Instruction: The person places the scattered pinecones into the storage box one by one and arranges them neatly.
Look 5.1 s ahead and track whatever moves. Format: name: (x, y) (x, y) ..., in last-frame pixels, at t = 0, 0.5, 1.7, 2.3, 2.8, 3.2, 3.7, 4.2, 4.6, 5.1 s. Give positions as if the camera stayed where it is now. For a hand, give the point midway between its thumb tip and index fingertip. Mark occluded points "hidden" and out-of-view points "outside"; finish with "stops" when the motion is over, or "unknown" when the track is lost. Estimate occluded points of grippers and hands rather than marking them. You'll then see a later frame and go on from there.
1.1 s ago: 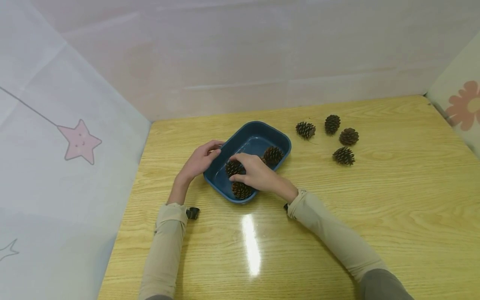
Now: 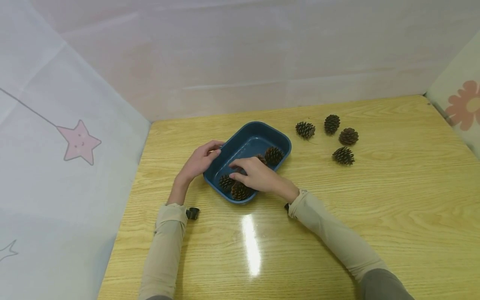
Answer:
right hand: (223, 172) (244, 147) (288, 120) (296, 119) (297, 122) (299, 124) (296, 133) (295, 135) (294, 137) (296, 132)

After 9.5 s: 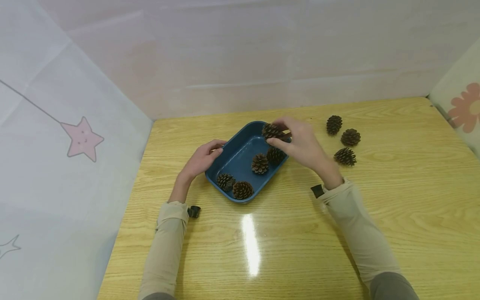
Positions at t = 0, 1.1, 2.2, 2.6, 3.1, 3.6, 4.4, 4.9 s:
brown pinecone: (273, 133) (263, 143) (254, 152) (252, 157) (249, 163) (247, 168) (250, 174) (250, 174)
right hand: (263, 133) (251, 144) (243, 154) (240, 158) (237, 165) (236, 170) (243, 163) (267, 143)

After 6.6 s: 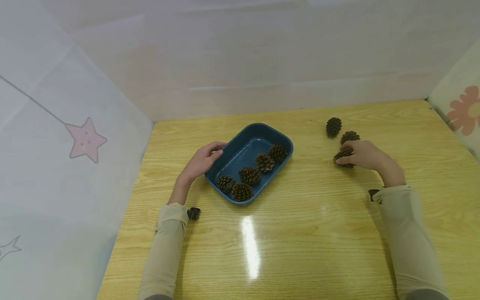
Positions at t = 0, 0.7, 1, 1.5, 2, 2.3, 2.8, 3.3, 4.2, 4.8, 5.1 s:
brown pinecone: (344, 157) (343, 154) (342, 150) (341, 147) (341, 144) (339, 142) (336, 140) (332, 139) (320, 136) (306, 133) hidden
right hand: (333, 155) (329, 151) (327, 148) (325, 145) (324, 142) (324, 139) (319, 137) (317, 137) (305, 133) (291, 130) unknown

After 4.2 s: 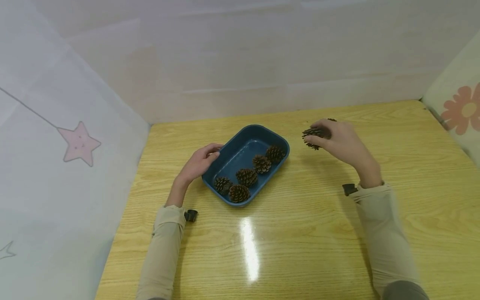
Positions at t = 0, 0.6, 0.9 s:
brown pinecone: (316, 137) (301, 134) hidden
right hand: (301, 134) (287, 131) unknown

